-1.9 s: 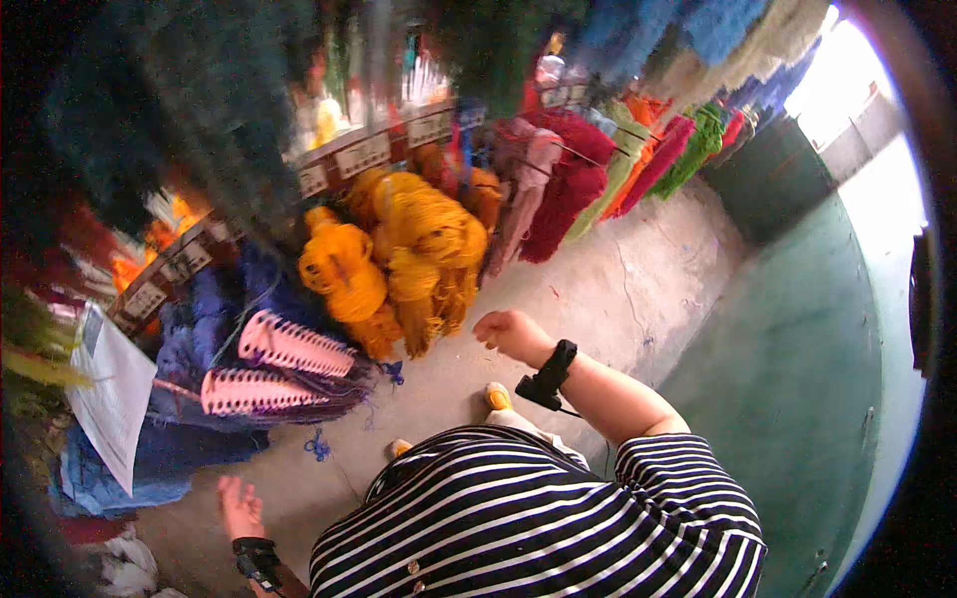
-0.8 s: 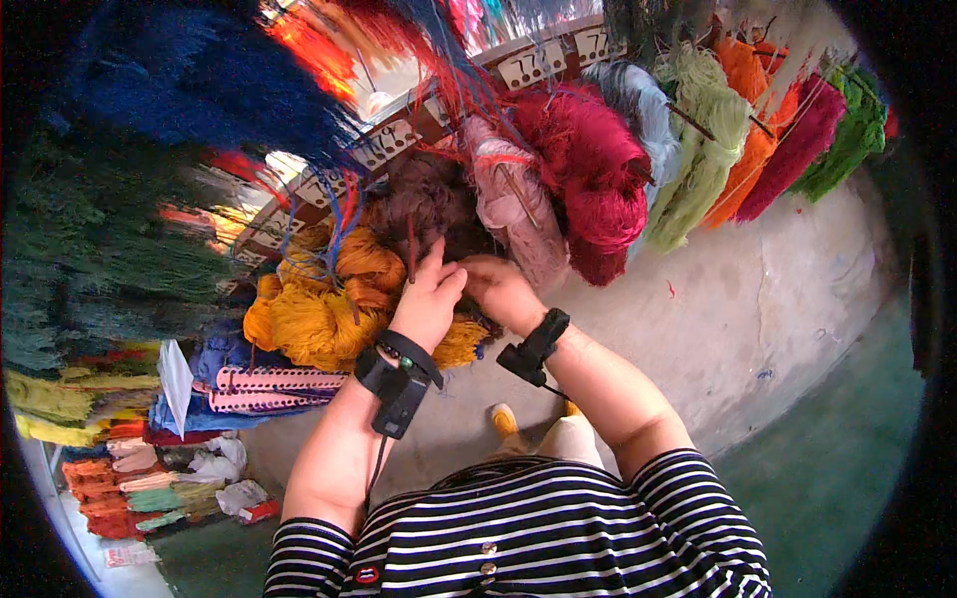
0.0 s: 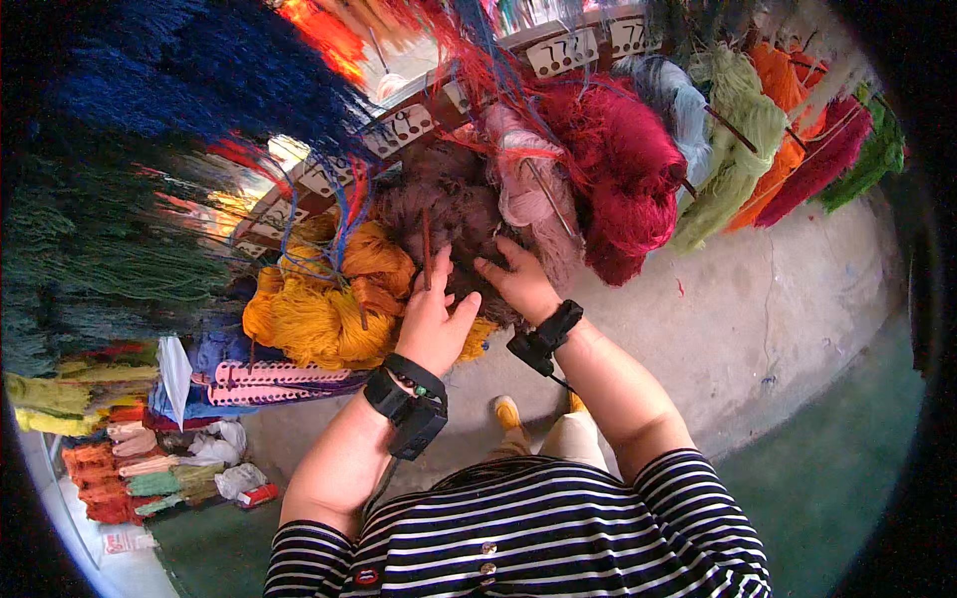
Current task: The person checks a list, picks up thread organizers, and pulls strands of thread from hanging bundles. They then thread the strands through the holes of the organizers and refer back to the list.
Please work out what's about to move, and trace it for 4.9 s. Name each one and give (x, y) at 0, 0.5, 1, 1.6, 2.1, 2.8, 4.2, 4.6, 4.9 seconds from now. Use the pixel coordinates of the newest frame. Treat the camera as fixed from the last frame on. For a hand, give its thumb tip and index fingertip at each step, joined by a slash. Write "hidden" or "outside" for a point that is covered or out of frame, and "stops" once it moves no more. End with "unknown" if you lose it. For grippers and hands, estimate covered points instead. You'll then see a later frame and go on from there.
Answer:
brown thread bundle: (444, 217) (434, 218) (431, 230) (439, 232) (444, 230) (443, 231) (505, 224) (491, 222) (497, 225)
left hand: (473, 298)/(445, 246) (464, 270)/(425, 244) (443, 293)/(410, 261) (445, 300)/(411, 269) (436, 297)/(400, 264) (442, 295)/(408, 261) (458, 273)/(461, 266) (444, 276)/(449, 259) (454, 271)/(457, 256)
right hand: (482, 261)/(488, 240) (465, 321)/(453, 294) (496, 209)/(488, 195) (446, 232)/(444, 207) (525, 255)/(514, 222) (529, 268)/(517, 232) (518, 261)/(535, 209) (513, 251)/(529, 197) (518, 267)/(536, 214)

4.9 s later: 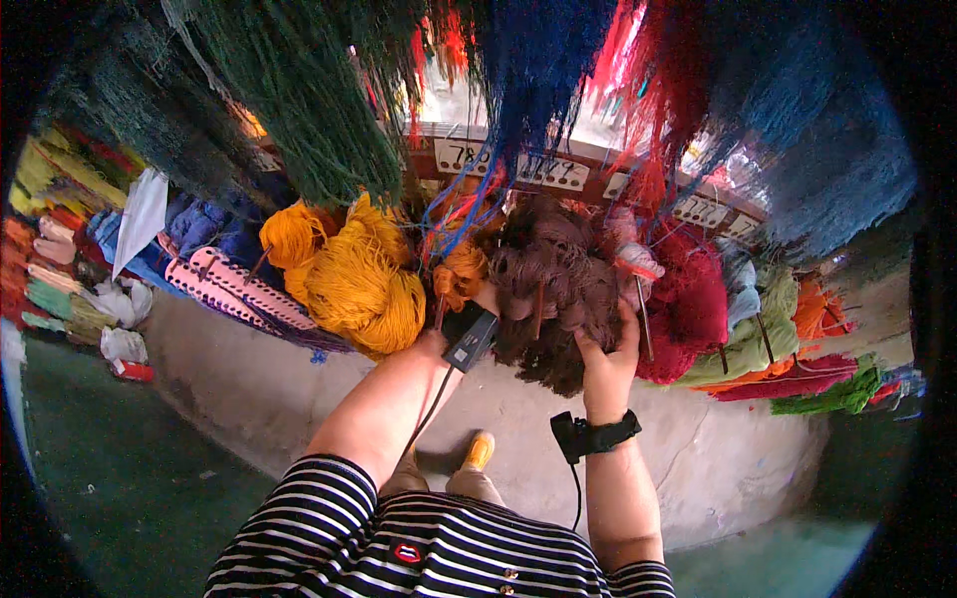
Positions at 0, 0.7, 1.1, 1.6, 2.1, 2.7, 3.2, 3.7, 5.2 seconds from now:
brown thread bundle: (553, 281) (552, 284) (552, 285) (543, 285) (543, 273) (527, 270) (518, 265) (494, 274) (487, 277)
left hand: (497, 296)/(504, 284) (490, 299)/(499, 289) (495, 304)/(509, 292) (480, 300)/(484, 281) (482, 292)/(486, 269) (471, 301)/(490, 290) (516, 314)/(527, 281) (460, 281)/(482, 275) (450, 281)/(475, 279)
right hand: (583, 332)/(616, 300) (583, 327)/(615, 292) (581, 327)/(614, 295) (577, 319)/(611, 287) (571, 324)/(608, 289) (527, 315)/(528, 293) (545, 295)/(556, 278) (541, 284)/(551, 269) (569, 349)/(577, 332)

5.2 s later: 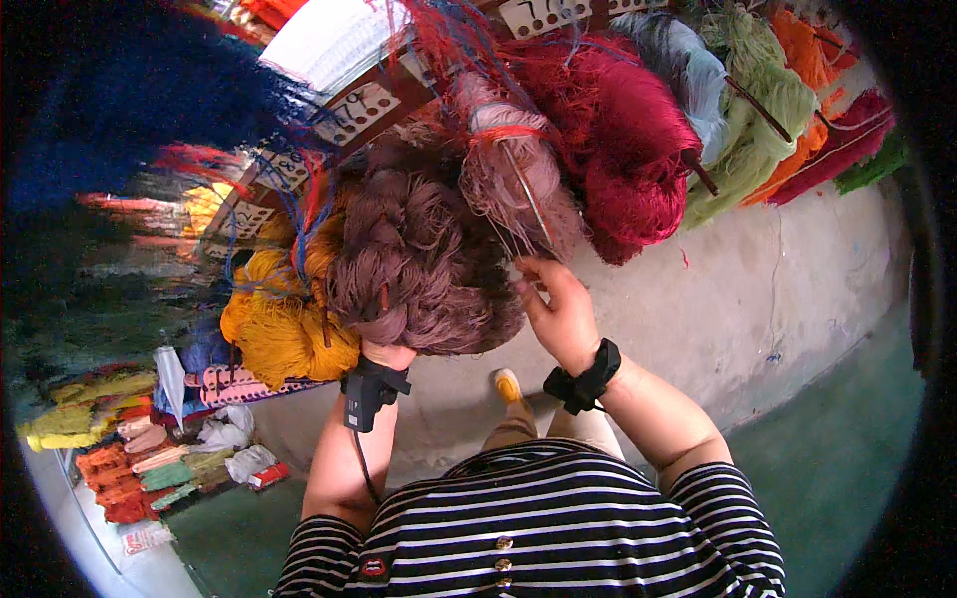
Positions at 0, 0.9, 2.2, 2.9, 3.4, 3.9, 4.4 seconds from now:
brown thread bundle: (411, 257) (431, 228) (403, 245) (405, 248) (390, 254) (390, 252) (409, 242)
left hand: (375, 288)/(404, 266) (380, 316)/(399, 299) (393, 337)/(387, 313) (392, 331)/(393, 301) (394, 343)/(380, 313) (409, 343)/(383, 311) (417, 337)/(396, 304)
right hand: (526, 284)/(525, 261) (487, 261)/(495, 219) (416, 311)/(412, 304) (440, 298)/(439, 286) (425, 328)/(422, 314) (394, 331)/(388, 325) (416, 367)/(417, 365)

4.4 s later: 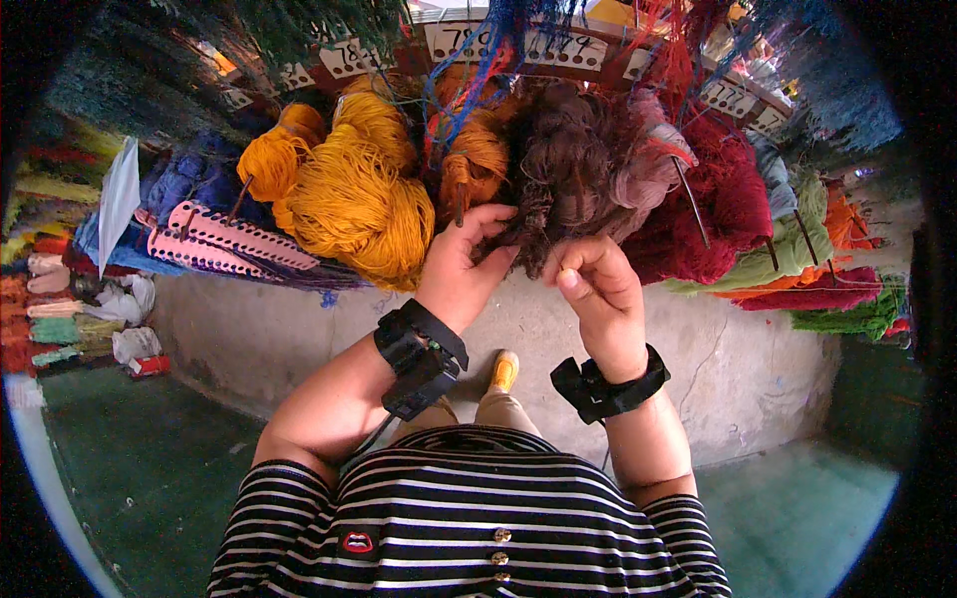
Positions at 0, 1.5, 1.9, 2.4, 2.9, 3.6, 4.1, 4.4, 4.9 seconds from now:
brown thread bundle: (562, 167) (547, 200) stops
brown thread strand: (538, 257) hidden (486, 427) (239, 445) (216, 398) (223, 292) (232, 282) (254, 271) (259, 271)
left hand: (511, 256)/(505, 215) (527, 336)/(534, 322) (480, 446)/(501, 425) (214, 440)/(232, 440) (228, 391)/(244, 387) (204, 314)/(212, 306) (219, 298)/(222, 291) (238, 271)/(234, 265) (240, 267)/(228, 261)
right hand: (555, 277)/(562, 274) (651, 466)/(651, 468) (496, 450)/(493, 445) (253, 456)/(263, 450) (190, 418)/(199, 420) (234, 273)/(241, 267) (240, 276)/(251, 270) (255, 272)/(261, 267) (260, 278)/(267, 272)

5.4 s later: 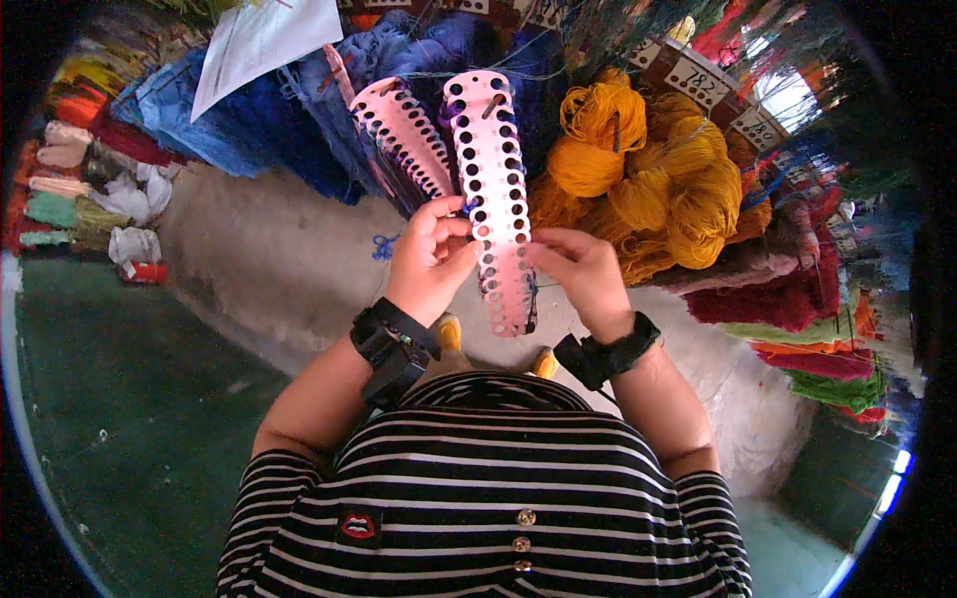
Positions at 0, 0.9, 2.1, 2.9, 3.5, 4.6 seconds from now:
pink perforated thread organizer: (495, 202) (489, 216) (470, 184) (479, 194) (476, 207) (483, 206)
printed paper list: (265, 45) (265, 45) (265, 45) (265, 45) (265, 45) (237, 42)
brown thread strand: (512, 211) (477, 241) (472, 232) (441, 258) (336, 250) hidden
left hand: (478, 249)/(463, 206) (467, 246)/(456, 194) (424, 231)/(423, 201) (461, 289)/(464, 210) (209, 274)/(214, 252) (186, 115)/(193, 107)
right hand: (535, 251)/(533, 242) (486, 239)/(493, 249) (504, 253)/(505, 232) (493, 223)/(493, 204) (491, 233)/(482, 243) (490, 236)/(484, 246)

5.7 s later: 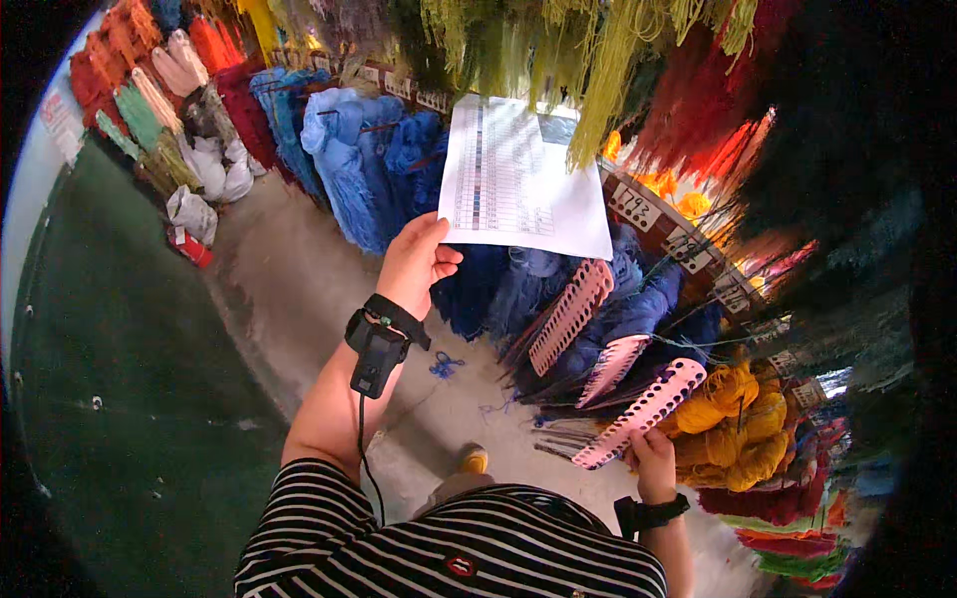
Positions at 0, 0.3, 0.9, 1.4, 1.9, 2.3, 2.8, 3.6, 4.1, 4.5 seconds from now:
pink perforated thread organizer: (643, 414) (644, 415) (643, 419) (643, 419) (645, 416) (649, 422) (629, 396) stops
printed paper list: (522, 178) (528, 181) (524, 181) (519, 181) (519, 181) (526, 183) (549, 186) (571, 198) (562, 190) (560, 193)
left hand: (443, 220)/(450, 218) (439, 209)/(452, 212) (459, 213)/(465, 207) (454, 216)/(461, 206) (455, 218)/(461, 207) (456, 219)/(462, 207) (447, 189)/(449, 174) (458, 186)/(463, 170) (447, 170)/(458, 150) (436, 167)/(446, 155)
right hand: (636, 436)/(632, 446) (636, 433)/(637, 432) (639, 438)/(637, 435) (640, 436)/(638, 435) (639, 433)/(637, 433) (643, 443)/(639, 442) (620, 420)/(610, 422) stops

